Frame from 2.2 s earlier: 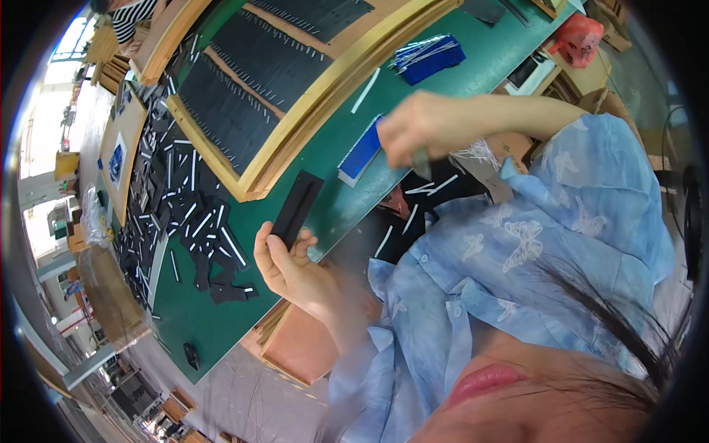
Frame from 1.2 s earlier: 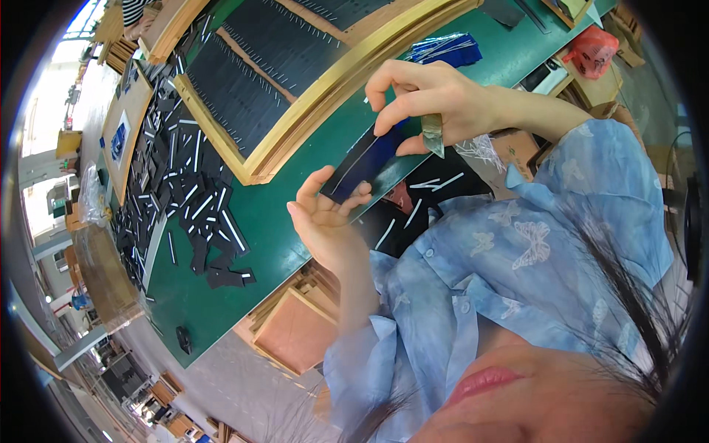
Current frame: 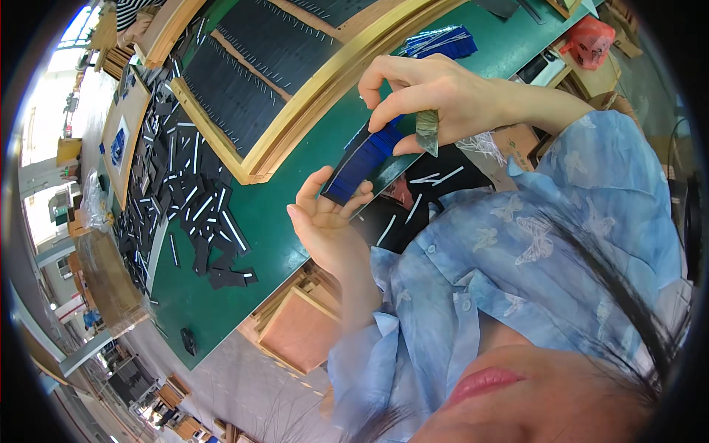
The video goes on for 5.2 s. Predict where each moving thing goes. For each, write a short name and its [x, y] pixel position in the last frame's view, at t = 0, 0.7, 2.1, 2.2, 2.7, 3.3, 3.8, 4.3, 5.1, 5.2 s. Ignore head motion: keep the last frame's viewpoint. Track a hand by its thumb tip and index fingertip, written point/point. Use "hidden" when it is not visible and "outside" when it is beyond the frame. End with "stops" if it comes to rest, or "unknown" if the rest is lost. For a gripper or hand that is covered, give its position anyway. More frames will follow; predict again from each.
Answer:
small metal blade: [427, 131] [421, 132] [405, 100] [396, 98] [412, 87] outside hidden hidden hidden hidden
black rectangular card: [349, 158] [357, 168] [353, 169] [359, 169] [360, 156] [357, 7] stops
left hand: [285, 206]/[325, 169] [314, 188]/[327, 171] [312, 193]/[325, 174] [318, 192]/[327, 174] [315, 181]/[308, 172] [349, 147]/[375, 124] [391, 231]/[393, 215] [373, 249]/[370, 244] [381, 269]/[380, 266] [382, 267]/[381, 263]
right hand: [407, 146]/[381, 126] [403, 164]/[382, 140] [389, 159]/[365, 123] [378, 151]/[362, 118] [388, 126]/[385, 121] [381, 4]/outside [431, 56]/[411, 42] [455, 168]/[449, 164] [469, 202]/[465, 198] [465, 198]/[460, 194]

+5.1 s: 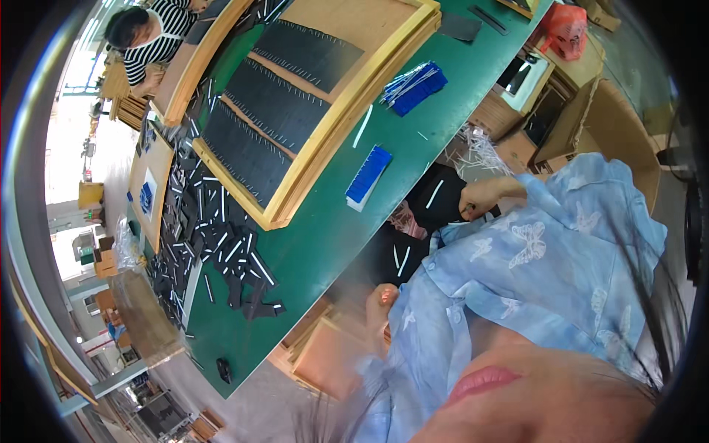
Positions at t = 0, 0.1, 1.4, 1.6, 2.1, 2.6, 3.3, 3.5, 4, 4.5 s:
small metal blade: hidden hidden hidden hidden hidden [320, 201] [330, 191] [364, 196] [429, 208] [398, 146]
black rectangular card: hidden hidden hidden [266, 269] [261, 267] [306, 227] [336, 219] [330, 212] [315, 230] [319, 235]
right hand: [475, 222]/[471, 219] [471, 219]/[466, 216] [357, 62]/[345, 53] [356, 64]/[345, 55] [345, 59]/[329, 50] [321, 233]/[310, 215] [344, 207]/[328, 172] [365, 213]/[353, 198] [421, 206]/[412, 201] [398, 162]/[380, 149]

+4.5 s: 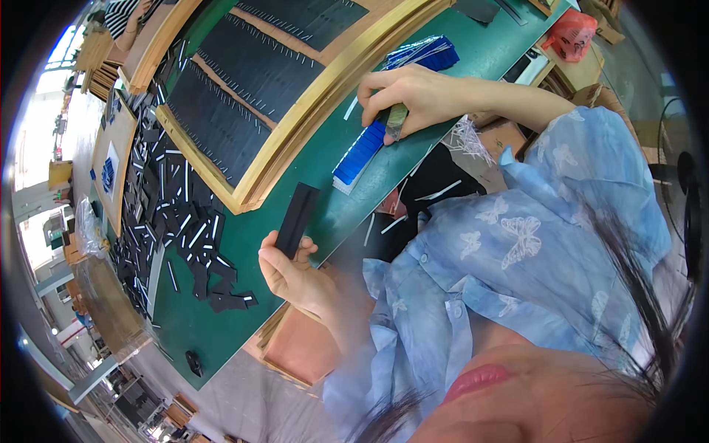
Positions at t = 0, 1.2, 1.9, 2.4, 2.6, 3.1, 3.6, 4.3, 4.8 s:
small metal blade: [395, 121] [417, 151] [408, 155] [408, 157] [405, 156] [374, 108] [397, 134] [391, 18] outside
black rectangular card: [296, 220] [339, 189] [346, 195] [344, 196] [342, 198] [351, 191] [346, 166] [343, 38] [355, 44]
shiny blue segmented strip: [361, 152] [355, 192] [351, 199] [348, 199] [346, 201] [356, 192] [349, 160] hidden hidden
left hand: [262, 250]/[277, 230] [264, 251]/[318, 197] [309, 218]/[320, 201] [301, 222]/[316, 199] [300, 224]/[315, 201] [318, 219]/[318, 197] [313, 186]/[330, 168] [305, 223]/[284, 213] outside
right hand: [394, 140]/[374, 123] [398, 167]/[369, 154] [396, 187]/[370, 169] [393, 194]/[367, 174] [391, 193]/[354, 164] [361, 150]/[370, 117] [377, 172]/[349, 151] [365, 25]/[346, 13] outside

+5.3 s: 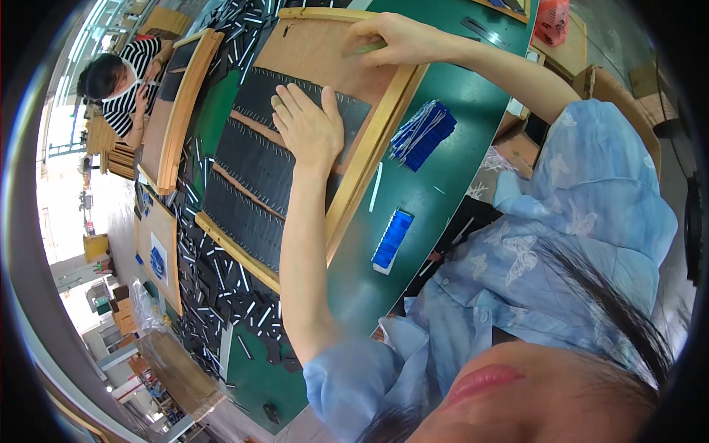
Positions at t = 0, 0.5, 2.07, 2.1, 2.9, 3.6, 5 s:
small metal blade: [366, 47] [370, 49] [264, 57] [262, 57] [266, 59] [274, 64] [295, 71]
left hand: [330, 93]/[290, 87] [345, 98]/[299, 89] [261, 269]/[238, 257] stops
right hand: [363, 62]/[351, 46] [359, 67]/[354, 51] [266, 53]/[263, 50] [264, 53]/[262, 51] [269, 56]/[266, 55] [277, 60]/[276, 57] [300, 62]/[299, 61]

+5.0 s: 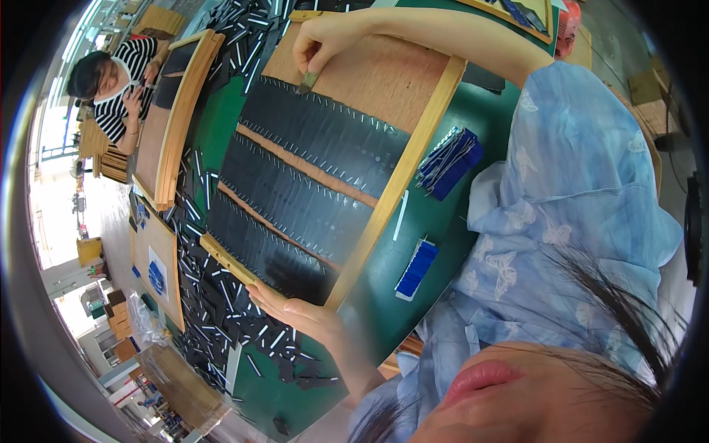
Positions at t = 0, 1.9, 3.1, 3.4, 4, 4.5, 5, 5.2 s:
small metal blade: [308, 82] hidden [350, 88] [419, 157] [472, 303] [424, 279] [411, 268] [359, 325]
black rectangular card: hidden hidden hidden hidden hidden hidden [267, 342] [318, 368]
left hand: [283, 303]/[256, 283] [315, 279]/[294, 247] [389, 257]/[370, 223] [442, 258]/[430, 233] [452, 368]/[475, 344] [307, 347]/[303, 337] [275, 340]/[263, 344] [312, 368]/[302, 360]

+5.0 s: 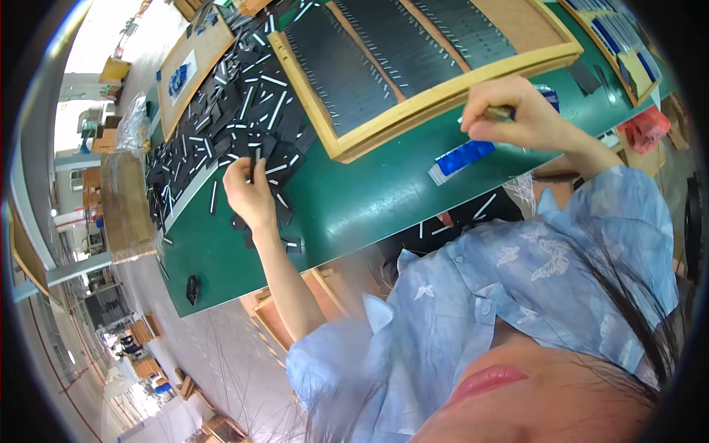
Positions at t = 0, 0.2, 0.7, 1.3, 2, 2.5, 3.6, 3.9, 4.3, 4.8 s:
small metal blade: [498, 113] [424, 127] [433, 157] [494, 148] [488, 164] [482, 137] [505, 180] [510, 166] [510, 168] [514, 172]
black rectangular card: [256, 162] [319, 177] [431, 190] [378, 192] [378, 195] [378, 196] [425, 182] [439, 177] [442, 176] [446, 177]
shiny blue segmented strip: [464, 156] [464, 156] [463, 155] [463, 154] [456, 177] [448, 167] [451, 195] [451, 186] stops
left hand: [265, 165]/[250, 161] [314, 169]/[307, 157] [409, 179]/[412, 163] [345, 213]/[349, 198] [342, 218]/[352, 198] [345, 221]/[354, 203] [351, 204]/[389, 179] [361, 204]/[413, 178] [363, 207]/[414, 179] [371, 204]/[417, 179]
right hand: [471, 132]/[467, 125] [415, 171]/[408, 139] [444, 171]/[443, 139] [484, 162]/[470, 137] [481, 167]/[475, 155] [475, 161]/[471, 150] [485, 184]/[478, 170] [487, 177]/[479, 159] [489, 180]/[481, 160] [492, 183]/[489, 163]

